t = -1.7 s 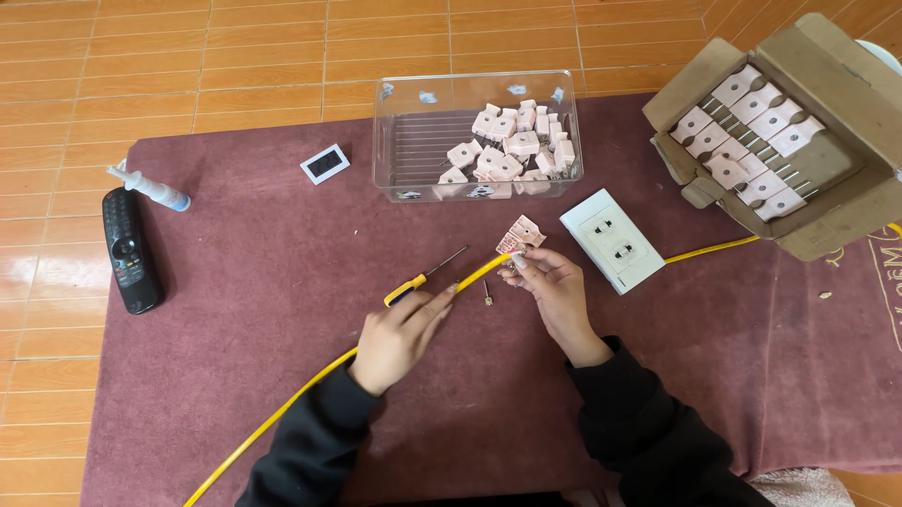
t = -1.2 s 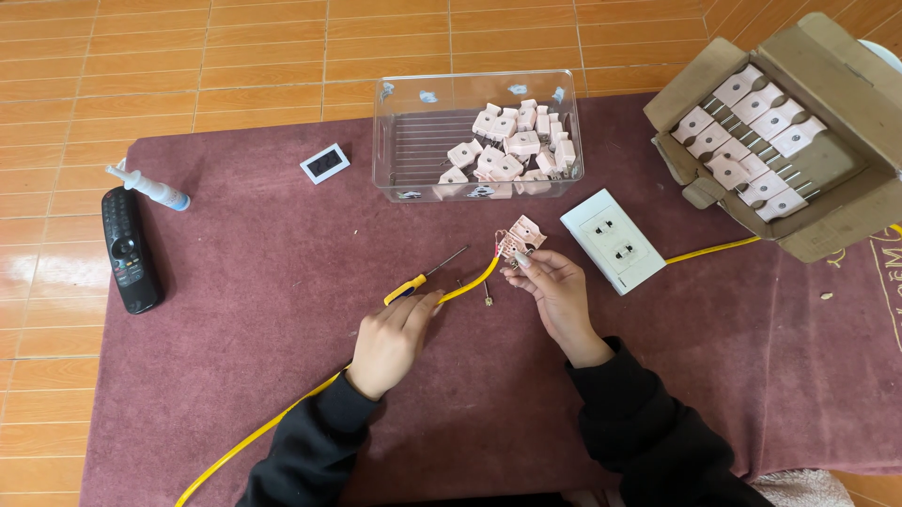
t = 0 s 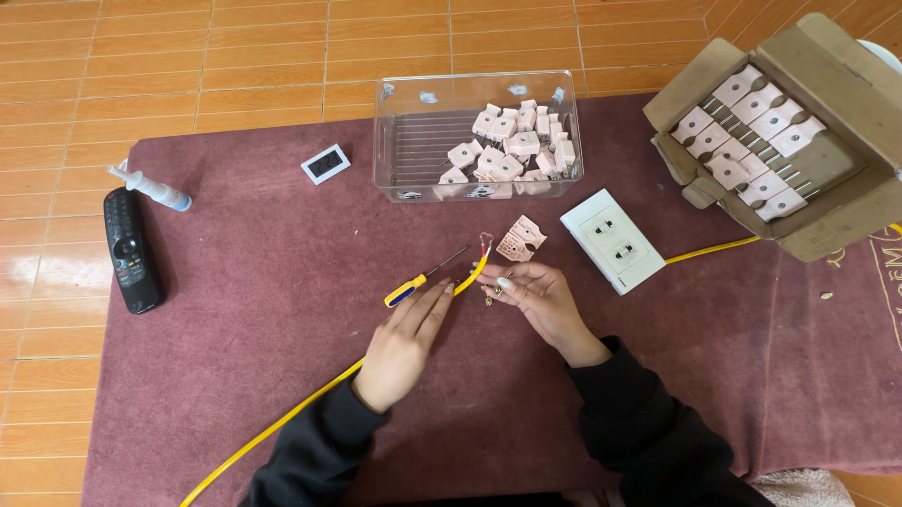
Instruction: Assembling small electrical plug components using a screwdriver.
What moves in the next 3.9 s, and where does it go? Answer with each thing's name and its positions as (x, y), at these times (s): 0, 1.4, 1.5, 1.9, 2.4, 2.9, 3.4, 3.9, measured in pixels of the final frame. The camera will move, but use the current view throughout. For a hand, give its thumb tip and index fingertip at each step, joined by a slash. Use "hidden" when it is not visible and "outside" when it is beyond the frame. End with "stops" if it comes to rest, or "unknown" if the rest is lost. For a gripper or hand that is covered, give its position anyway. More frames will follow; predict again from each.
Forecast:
yellow electrical cable: (345, 372) (348, 372) (348, 372) (344, 368) (343, 369) (390, 351) (383, 357) (383, 359)
yellow and blue screwdriver: (419, 280) (419, 280) (419, 280) (419, 280) (419, 280) (419, 283) (419, 302) (417, 308)
left hand: (438, 311)/(454, 286) (446, 326)/(455, 324) (446, 326)/(455, 324) (437, 319)/(443, 317) (438, 319)/(444, 316) (407, 307)/(417, 281) (412, 308)/(419, 300) (403, 298)/(402, 336)

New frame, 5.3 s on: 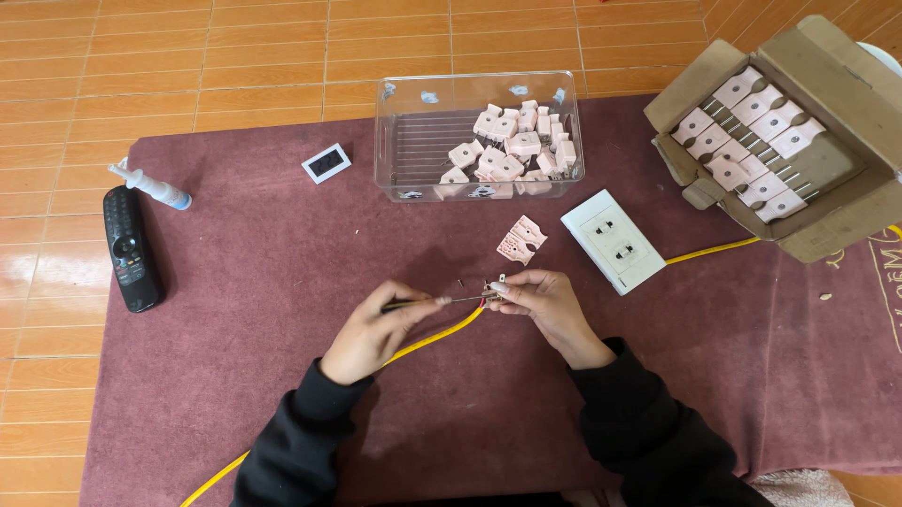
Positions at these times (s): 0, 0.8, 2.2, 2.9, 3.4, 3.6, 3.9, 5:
yellow electrical cable: (395, 356) (466, 318) (467, 329) (463, 342) (257, 453) (256, 454) (465, 345) (387, 366)
yellow and blue screwdriver: (420, 301) (452, 341) (450, 353) (450, 360) (445, 359) (441, 357) (446, 362) (411, 311)
metal plug prong: (493, 296) (498, 298) (498, 298) (508, 317) (505, 319) (503, 319) (503, 318) (491, 304)
left hand: (416, 315)/(438, 307) (457, 329)/(469, 307) (455, 335)/(474, 316) (449, 344)/(480, 331) (454, 345)/(470, 332) (451, 343)/(468, 331) (455, 351)/(471, 336) (401, 308)/(412, 307)
right hand: (502, 289)/(500, 283) (500, 290)/(496, 286) (487, 299)/(485, 287) (491, 302)/(480, 295) (487, 302)/(479, 295) (487, 302)/(480, 294) (488, 302)/(481, 294) (492, 292)/(487, 282)

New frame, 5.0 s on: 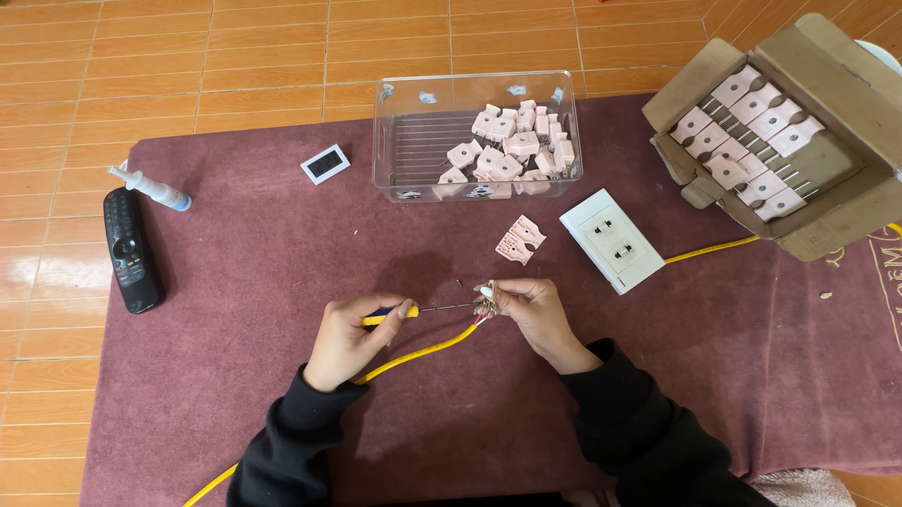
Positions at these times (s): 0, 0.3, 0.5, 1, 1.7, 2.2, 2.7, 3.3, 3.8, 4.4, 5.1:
yellow electrical cable: (388, 366) (388, 365) (387, 365) (387, 366) (390, 364) (386, 359) (449, 303) stops
yellow and blue screwdriver: (411, 311) (414, 303) (413, 310) (416, 306) (420, 308) (374, 276) (382, 284) stops
pink plug housing half: (513, 249) (513, 249) (513, 249) (513, 249) (513, 249) (513, 249) (513, 249) (518, 268) (515, 269) (507, 276) (508, 277)
pink plug housing half: (527, 231) (527, 231) (527, 231) (527, 231) (527, 231) (527, 231) (527, 231) (515, 244) stops
metal plug prong: (492, 304) (492, 304) (492, 304) (493, 304) (494, 304) (489, 294) (470, 268) stops
metal plug prong: (489, 292) (489, 292) (489, 292) (490, 290) (493, 290) (485, 287) (464, 266) stops
left hand: (401, 309)/(413, 307) (406, 314)/(421, 307) (399, 304)/(412, 276) (416, 316)/(426, 287) (408, 311)/(430, 296) (380, 286)/(377, 263) (442, 317)/(442, 309) stops
right hand: (492, 292)/(487, 282) (491, 296)/(488, 286) (493, 295)/(488, 286) (492, 294)/(488, 284) (495, 293)/(491, 284) (492, 285)/(488, 276) (499, 268)/(509, 227) (504, 272)/(510, 263) (504, 269)/(508, 263) (502, 275)/(499, 269) (500, 275)/(509, 241)

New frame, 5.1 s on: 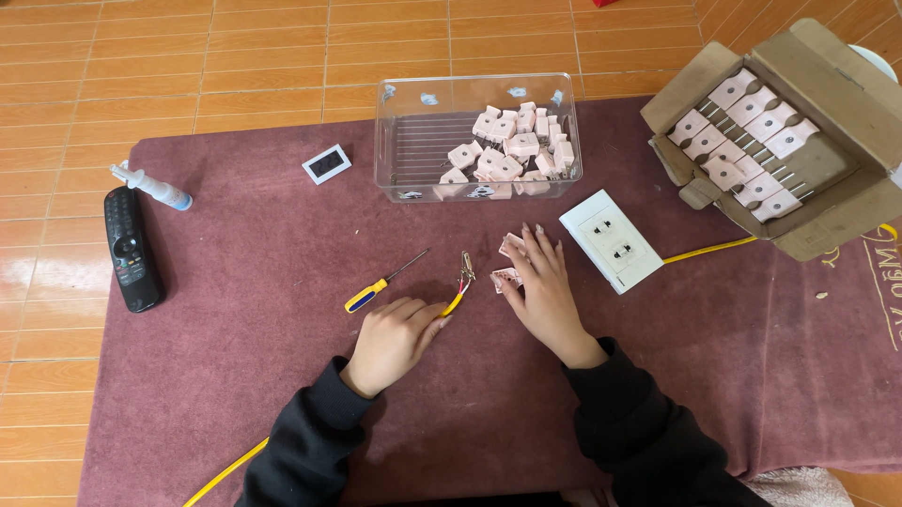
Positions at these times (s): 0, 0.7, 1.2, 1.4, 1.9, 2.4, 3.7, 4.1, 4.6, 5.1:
yellow electrical cable: (451, 307) (450, 306) (450, 306) (450, 306) (437, 292) (453, 301) (447, 325) (409, 366) (405, 354) (427, 343)
pink plug housing half: (506, 279) (505, 280) (506, 281) (515, 288) (501, 268) (480, 275) (461, 295) (430, 333) (413, 292) (441, 301)
pink plug housing half: (512, 245) (505, 261) (502, 266) (511, 271) (511, 271) (511, 271) (511, 271) (511, 271) (502, 272) (473, 287)
metal plug prong: (469, 266) (469, 267) (467, 267) (467, 267) (449, 255) (472, 275) (473, 280) (450, 309) (496, 269) (481, 275)
metal plug prong: (464, 263) (463, 264) (461, 264) (461, 264) (444, 251) (467, 275) (457, 281) (437, 308) (487, 271) (469, 273)
left hand: (443, 318)/(441, 314) (442, 318)/(440, 314) (441, 318)/(439, 316) (440, 319)/(441, 313) (425, 308)/(433, 288) (436, 321)/(450, 304) (442, 317)/(440, 309) (432, 310)/(438, 301) (426, 294)/(426, 279) (447, 320)/(442, 293)
right hand: (498, 276)/(507, 243) (488, 290)/(505, 241) (489, 295)/(500, 267) (499, 297)/(515, 281) (495, 253)/(484, 251) (467, 283)/(463, 256) (460, 290)/(447, 276) (440, 324)/(433, 311) (488, 276)/(500, 275) (472, 290)/(466, 282)

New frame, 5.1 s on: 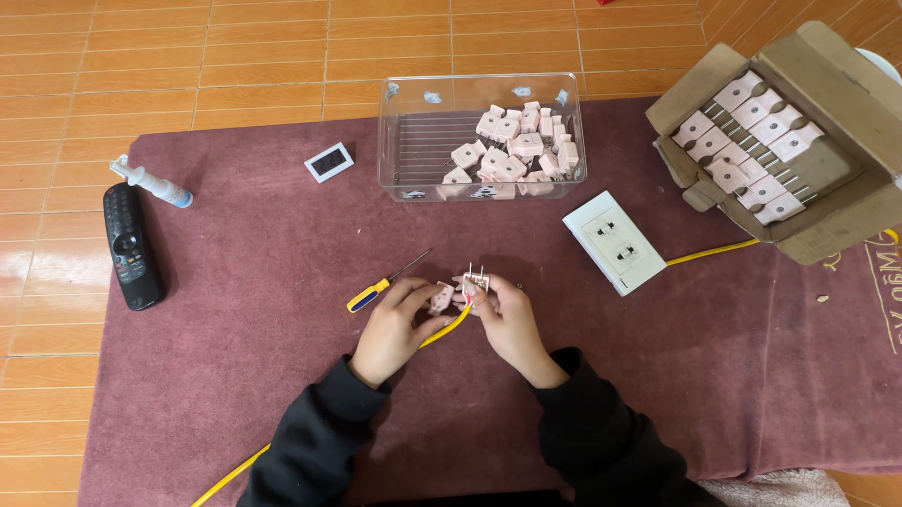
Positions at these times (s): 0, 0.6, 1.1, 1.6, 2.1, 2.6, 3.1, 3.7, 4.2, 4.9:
yellow electrical cable: (427, 341) (388, 357) (233, 476) (428, 344) (420, 353) (242, 470) (394, 360) (405, 355) (405, 355) (391, 360)
yellow and blue screwdriver: (382, 284) (382, 284) (382, 284) (382, 284) (382, 284) (382, 284) (383, 284) (395, 275) (414, 294) (398, 280)
pink plug housing half: (441, 299) (419, 299) (443, 309) (445, 307) (449, 311) (461, 302) (493, 278) (514, 259) (511, 260) (480, 273)
pink plug housing half: (475, 286) (472, 288) (462, 296) (460, 300) (457, 312) (465, 305) (494, 281) (516, 263) (513, 264) (482, 276)
metal plug prong: (482, 273) (481, 271) (466, 282) (464, 282) hidden hidden hidden (523, 244) (517, 241) (484, 253)
metal plug prong: (469, 270) (470, 268) (455, 281) (453, 280) hidden hidden hidden (513, 240) (507, 241) (474, 253)
small dark screw: (461, 282) (461, 282) (461, 282) (461, 282) (461, 282) (461, 282) (461, 282) (461, 282) (461, 282) (444, 256)
left hand: (448, 318)/(442, 291) (413, 324)/(424, 283) (444, 332)/(446, 295) (449, 327)/(449, 305) (445, 329)/(452, 305) (454, 329)/(461, 304) (371, 309)/(380, 264) (401, 292)/(389, 272) (416, 303)/(414, 287) (397, 285)/(395, 271)
right hand: (472, 288)/(466, 280) (467, 283)/(455, 283) (454, 295)/(445, 288) (452, 301)/(439, 291) (457, 325)/(438, 303) (448, 314)/(442, 303) (475, 285)/(487, 272) (504, 259)/(507, 260) (499, 264)/(504, 261) (475, 283)/(472, 279)

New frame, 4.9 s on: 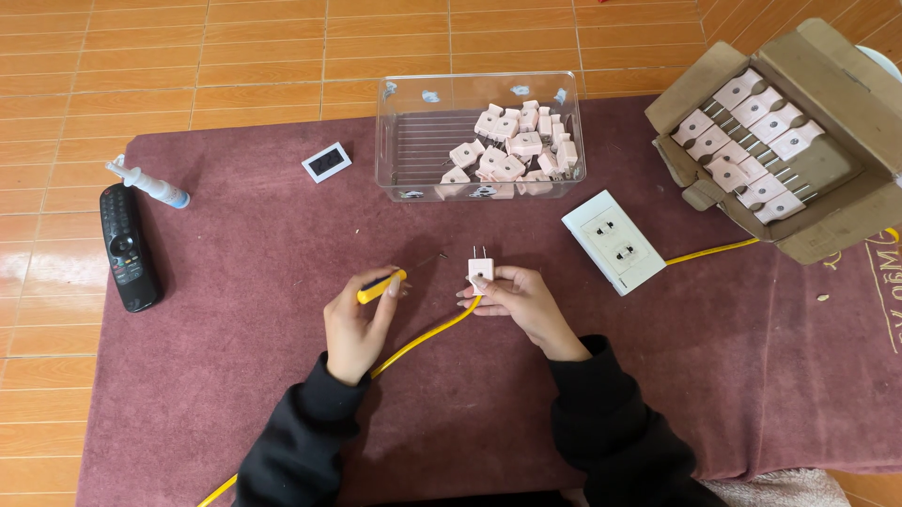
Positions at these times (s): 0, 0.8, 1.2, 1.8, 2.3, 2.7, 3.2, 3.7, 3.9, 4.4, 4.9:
yellow and blue screwdriver: (397, 277) (416, 292) (419, 292) (413, 285) (427, 284) (430, 281) (424, 278) (422, 279) (414, 275) (401, 276) (401, 277)
pink plug housing half: (481, 272) (479, 269) (479, 269) (480, 274) (513, 260) (510, 260) (507, 257) (493, 261) stops
pink plug housing half: (482, 275) (481, 272) (481, 272) (482, 276) (515, 263) (512, 263) (508, 260) (494, 264) stops
metal plug prong: (485, 252) (484, 248) (482, 248) (483, 251) (519, 237) (516, 239) (511, 235) (499, 239) (499, 237) (495, 238) (490, 239)
metal plug prong: (475, 252) (474, 248) (472, 248) (473, 251) (509, 237) (507, 239) (501, 235) (489, 239) (489, 237) (485, 240) (479, 241)
small dark screw: (444, 255) (478, 272) (478, 272) (473, 276) hidden hidden hidden hidden hidden hidden hidden
left hand: (398, 284)/(395, 270) (410, 302)/(411, 285) (414, 303)/(416, 286) (401, 283)/(409, 275) (420, 288)/(423, 274) (427, 293)/(429, 277) (419, 290)/(423, 274) (417, 290)/(422, 274) (405, 286)/(412, 268) (389, 285)/(396, 269) (392, 286)/(396, 270)
right hand: (476, 281)/(472, 278) (475, 278)/(473, 273) (476, 280)/(471, 274) (478, 274)/(473, 274) (508, 260)/(505, 259) (505, 263)/(502, 260) (502, 265)/(498, 253) (491, 271)/(482, 264) (492, 266)/(485, 261) (489, 267)/(489, 264) (488, 269)/(488, 269)

